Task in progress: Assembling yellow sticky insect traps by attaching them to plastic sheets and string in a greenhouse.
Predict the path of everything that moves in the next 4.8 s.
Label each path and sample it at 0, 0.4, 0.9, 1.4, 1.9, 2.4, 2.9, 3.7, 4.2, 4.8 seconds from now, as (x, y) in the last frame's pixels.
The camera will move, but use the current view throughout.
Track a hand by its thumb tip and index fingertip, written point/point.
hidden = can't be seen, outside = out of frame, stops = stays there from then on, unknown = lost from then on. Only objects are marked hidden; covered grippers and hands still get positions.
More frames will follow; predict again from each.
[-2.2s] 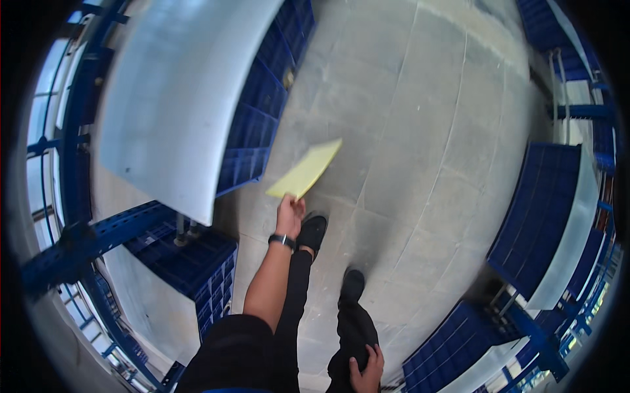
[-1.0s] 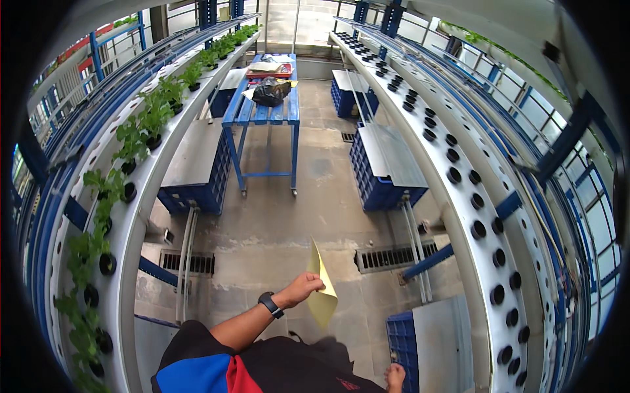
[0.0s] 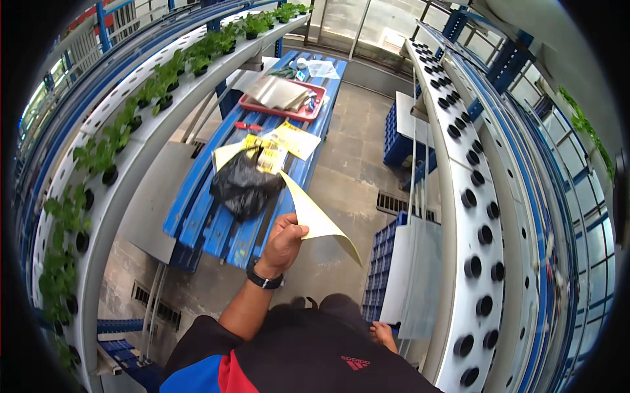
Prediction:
yellow sticky trap sheet: (317, 218) (353, 111) (351, 63) (326, 59) (324, 76) (326, 74) (325, 69) (327, 75) (327, 62) (327, 62)
translucent ribbed plastic sheet: (275, 91) (275, 91) (275, 91) (275, 91) (275, 91) (275, 91) (275, 91) (275, 91) (261, 125) (272, 90)
green cloth: (285, 73) (285, 73) (285, 73) (285, 73) (285, 73) (285, 73) (285, 73) (285, 73) (285, 73) (279, 59)
left hand: (304, 230)/(318, 222) (345, 128)/(352, 124) (343, 72)/(350, 70) (306, 62)/(308, 63) (309, 85)/(306, 87) (310, 84)/(308, 86) (313, 74)/(311, 76) (311, 87)/(313, 90) (261, 127)/(253, 137) (275, 95)/(268, 97)
right hand: (374, 322)/(373, 321) (382, 195)/(377, 199) (353, 89)/(346, 94) (335, 64)/(332, 66) (334, 79)/(330, 75) (322, 70)/(320, 68) (324, 73)/(321, 69) (322, 67)/(320, 67) (294, 73)/(288, 70) (289, 70)/(282, 68)

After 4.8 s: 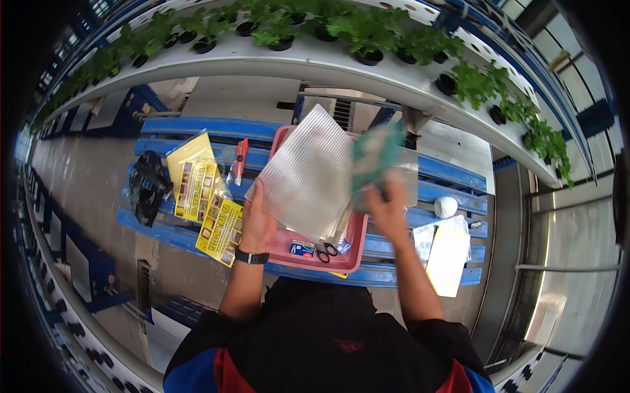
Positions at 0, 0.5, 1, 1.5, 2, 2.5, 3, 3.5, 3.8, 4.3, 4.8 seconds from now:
translucent ribbed plastic sheet: (309, 174) (326, 206) (323, 216) (308, 196) (315, 194) (335, 198) (360, 186) (321, 218) (337, 187) (310, 185) (303, 191)
green cloth: (376, 159) (309, 147) (333, 155) (301, 205) (275, 212) (380, 99) (403, 178) (328, 119) (259, 200) (273, 231) (285, 190)
left hand: (259, 185)/(270, 173) (257, 217)/(280, 193) (244, 231)/(267, 206) (229, 223)/(248, 197) (235, 212)/(270, 188) (278, 214)/(284, 197) (281, 203)/(296, 170) (278, 232)/(307, 182) (256, 228)/(273, 180) (219, 214)/(255, 184) (212, 212)/(236, 188)
right hand: (365, 190)/(369, 175) (325, 177)/(315, 154) (350, 195)/(344, 169) (334, 234)/(324, 213) (291, 246)/(279, 226) (394, 119)/(385, 111) (383, 225)/(388, 203) (333, 171)/(339, 134) (285, 232)/(270, 207) (314, 246)/(298, 235) (319, 205)/(307, 185)

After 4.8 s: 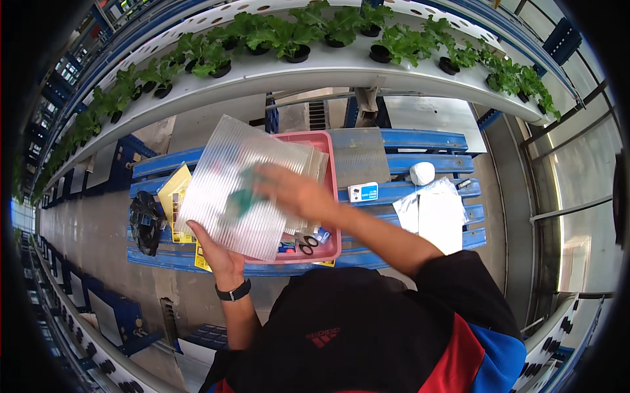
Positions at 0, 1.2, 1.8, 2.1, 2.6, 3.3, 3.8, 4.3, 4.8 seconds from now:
translucent ribbed plastic sheet: (244, 187) (271, 195) (280, 191) stops
green cloth: (246, 194) (364, 152) stops
ball of white string: (422, 174) (422, 174) (422, 174) (422, 174) (422, 174) (420, 160) (494, 196) (505, 305) (539, 340)
left hand: (188, 224)/(208, 202) (233, 193)/(220, 191) (267, 221)/(263, 211) (355, 269)/(350, 258) (328, 307)/(322, 313) (365, 262)/(356, 258) (452, 208)/(453, 194) (503, 203)/(499, 208) (590, 247)/(585, 245)
right hand: (278, 200)/(259, 184) (462, 227)/(458, 229) (456, 230)/(464, 221) (453, 215)/(454, 212) (444, 190)/(453, 173) (420, 175)/(422, 148) (484, 213)/(505, 182) (502, 323)/(513, 286) (539, 356)/(549, 325)

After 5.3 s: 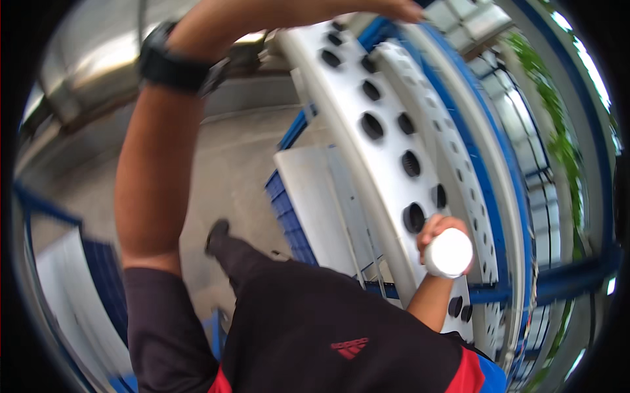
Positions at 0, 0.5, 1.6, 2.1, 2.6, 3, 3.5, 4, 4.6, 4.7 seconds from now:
ball of white string: (449, 253) (432, 221) (397, 272) outside outside outside outside outside outside outside
left hand: (406, 16)/(374, 18) (544, 50)/(532, 51) (573, 51)/(570, 51) unknown
right hand: (464, 275)/(433, 230) (423, 257)/(443, 200) (385, 295)/(389, 253) outside outside outside outside outside outside outside

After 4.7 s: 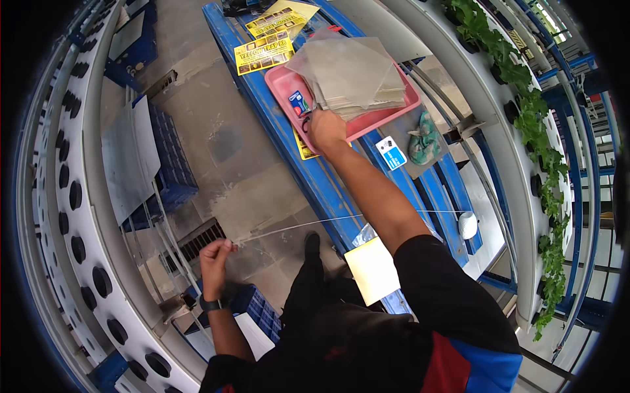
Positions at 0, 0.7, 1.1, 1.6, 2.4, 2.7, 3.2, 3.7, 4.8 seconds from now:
black-handled scissors: (309, 118) (337, 132) (487, 240) (466, 247) (463, 228) (468, 228) (466, 234) stops
left hand: (228, 242)/(234, 247) (214, 245)/(220, 247) (179, 271)/(190, 275) outside outside outside outside outside (431, 211)/(435, 194)
right hand: (314, 121)/(317, 122) (337, 138)/(343, 138) (482, 251)/(472, 253) (464, 244)/(448, 258) (459, 220)/(442, 232) (460, 224)/(445, 232) (456, 225)/(444, 235) (457, 225)/(445, 236) (454, 232)/(437, 244)

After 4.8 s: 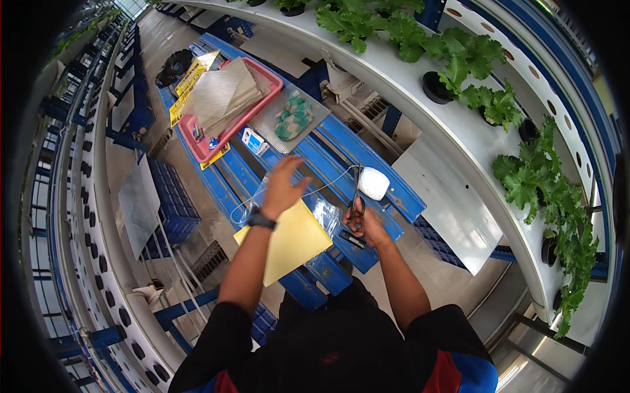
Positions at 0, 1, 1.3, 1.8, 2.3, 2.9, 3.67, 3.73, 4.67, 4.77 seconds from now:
black-handled scissors: (356, 195) (350, 184) (363, 220) (375, 214) (378, 222) stops
black lighter: (352, 239) (352, 239) (352, 239) (352, 239) (348, 234) (289, 251) (288, 261) (290, 260) (298, 261) (296, 258)
cut length of white string: hidden (261, 192) (254, 194) (213, 213) (204, 224) (206, 221) (213, 220) (214, 219) (223, 216) (223, 217)
left hand: (308, 179)/(305, 161) (335, 172)/(333, 170) (249, 171)/(249, 164) (152, 207)/(156, 199) (201, 240)/(191, 229) (238, 248)/(222, 248) (266, 262)/(251, 257) (268, 262)/(254, 257) (280, 262)/(265, 255) (280, 262)/(266, 255)
right hand: (359, 198)/(348, 218) (350, 190)/(348, 212) (370, 235)/(378, 229) (388, 230)/(395, 230) (350, 237)/(351, 224) (308, 219)/(291, 247) (291, 233)/(293, 262) (292, 233)/(293, 262) (298, 233)/(296, 262) (299, 232)/(294, 260)

